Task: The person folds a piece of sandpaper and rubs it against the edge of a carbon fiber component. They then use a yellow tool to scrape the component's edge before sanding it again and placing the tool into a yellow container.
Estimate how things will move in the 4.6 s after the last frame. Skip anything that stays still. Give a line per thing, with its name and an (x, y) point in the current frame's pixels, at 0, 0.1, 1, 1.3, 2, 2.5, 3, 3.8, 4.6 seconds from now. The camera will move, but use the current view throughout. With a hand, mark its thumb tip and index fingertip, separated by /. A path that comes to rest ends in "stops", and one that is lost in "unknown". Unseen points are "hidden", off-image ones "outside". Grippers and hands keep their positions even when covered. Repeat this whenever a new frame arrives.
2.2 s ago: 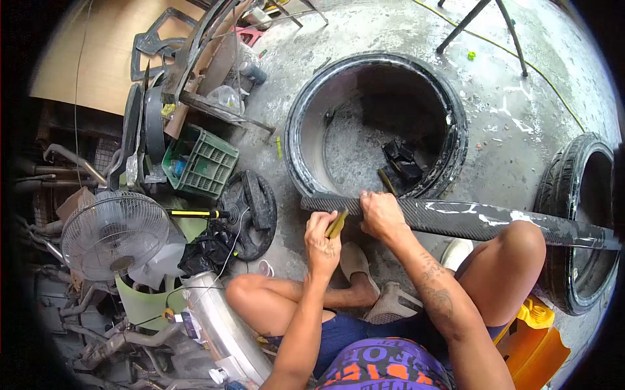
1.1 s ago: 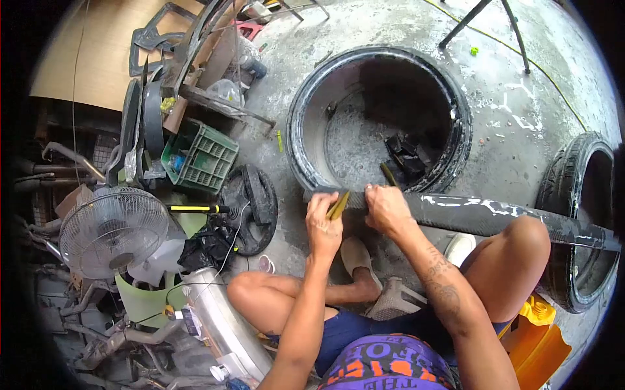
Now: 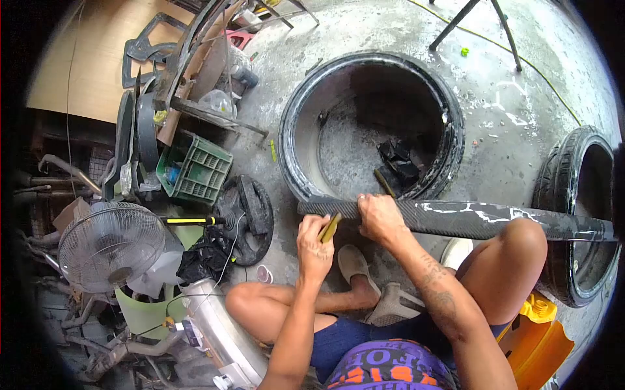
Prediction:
folded yellow sandpaper: (330, 227) (330, 212) (330, 213) (331, 208) (339, 250) (334, 226) (335, 225) stops
left hand: (328, 230)/(328, 219) (328, 215)/(327, 206) (330, 220)/(328, 215) (333, 211)/(326, 209) (326, 258)/(334, 217) (333, 223)/(330, 214) (334, 224)/(331, 216) (335, 227)/(333, 220) (336, 227)/(334, 222)

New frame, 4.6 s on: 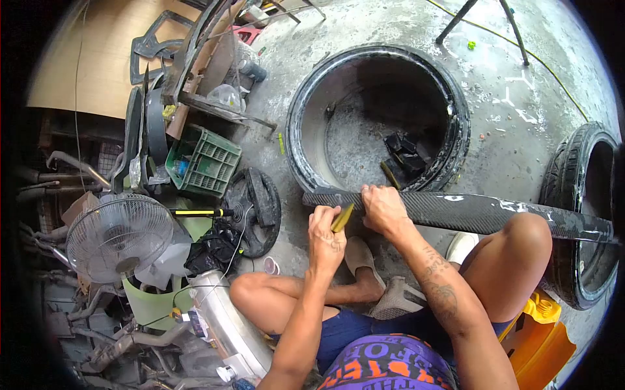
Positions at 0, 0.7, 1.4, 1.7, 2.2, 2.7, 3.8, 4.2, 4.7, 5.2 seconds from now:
folded yellow sandpaper: (343, 217) (336, 208) (318, 200) (284, 226) (286, 213) (279, 225) (335, 218) (326, 206) (329, 210) (332, 211)
long carbon fiber component: (469, 214) (467, 213) (484, 213) (482, 208) (474, 213) (480, 216) (467, 214) stops
left hand: (340, 217)/(338, 212) (334, 211)/(331, 203) (323, 199)/(316, 196) (290, 222)/(283, 218) (291, 208)/(289, 205) (285, 222)/(282, 218) (333, 221)/(331, 210) (328, 206)/(324, 199) (331, 210)/(328, 202) (331, 213)/(330, 202)
right hand: (369, 211)/(368, 195) (368, 212)/(369, 194) (366, 210)/(369, 193) (359, 201)/(364, 180) (366, 213)/(370, 191) (359, 212)/(363, 192) stops

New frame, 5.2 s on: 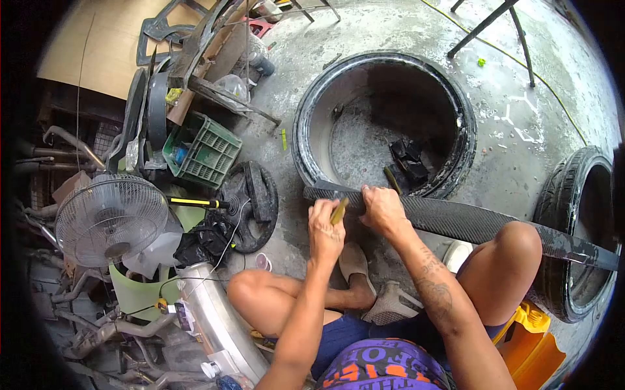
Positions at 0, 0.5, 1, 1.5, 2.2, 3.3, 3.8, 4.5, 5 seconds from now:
folded yellow sandpaper: (339, 211) (338, 215) (340, 216) (340, 209) (323, 213) (339, 216) (335, 208) (341, 217) (340, 211)
left hand: (338, 213)/(338, 201) (339, 211)/(337, 205) (340, 214)/(337, 208) (341, 208)/(338, 202) (325, 211)/(321, 205) (338, 215)/(337, 207) stops

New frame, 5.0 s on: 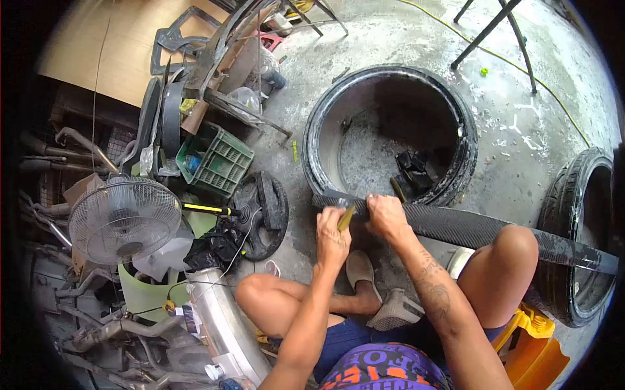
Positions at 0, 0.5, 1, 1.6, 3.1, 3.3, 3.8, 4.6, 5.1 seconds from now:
folded yellow sandpaper: (346, 217) (343, 208) (342, 210) (326, 226) (333, 221) (349, 205) (351, 213) (353, 206) (333, 225)
left hand: (345, 219)/(344, 212) (345, 212)/(344, 205) (344, 209)/(343, 203) (331, 231)/(317, 208) (338, 219)/(330, 214) (348, 209)/(344, 201) (348, 215)/(347, 208) (351, 208)/(348, 201) (336, 223)/(331, 219)

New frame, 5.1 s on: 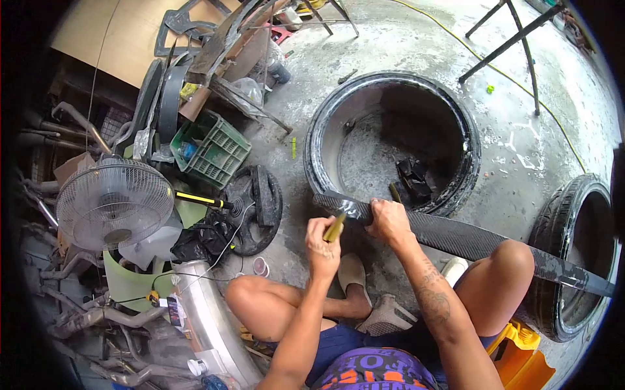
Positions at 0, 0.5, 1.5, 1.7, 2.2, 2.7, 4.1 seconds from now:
folded yellow sandpaper: (335, 227) (355, 210) (349, 208) (353, 222) (354, 219) (345, 218) (348, 221)
left hand: (338, 226)/(333, 221) (351, 214)/(351, 204) (346, 211)/(346, 202) (352, 218)/(350, 214) (356, 216)/(351, 216) (348, 221)/(344, 214) (350, 222)/(349, 213)

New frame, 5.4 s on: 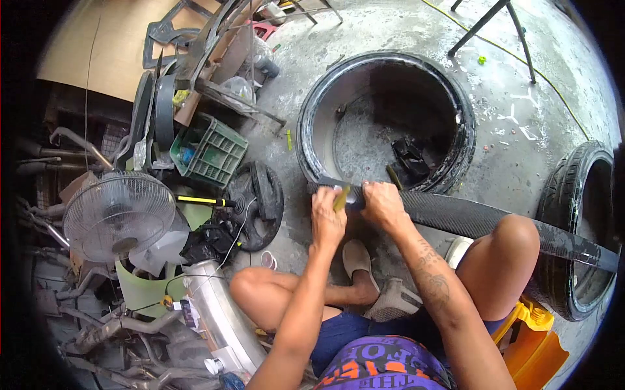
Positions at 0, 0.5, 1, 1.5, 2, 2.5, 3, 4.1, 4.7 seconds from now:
folded yellow sandpaper: (342, 198) (328, 198) (342, 210) (338, 204) (337, 198) (346, 208) (342, 196) (340, 189) (300, 211)
left hand: (343, 198)/(340, 191) (330, 196)/(325, 187) (342, 209)/(339, 203) (341, 202)/(339, 196) (339, 198)/(336, 193) (345, 208)/(343, 201) (343, 196)/(340, 190) (342, 190)/(338, 184) (307, 209)/(304, 209)

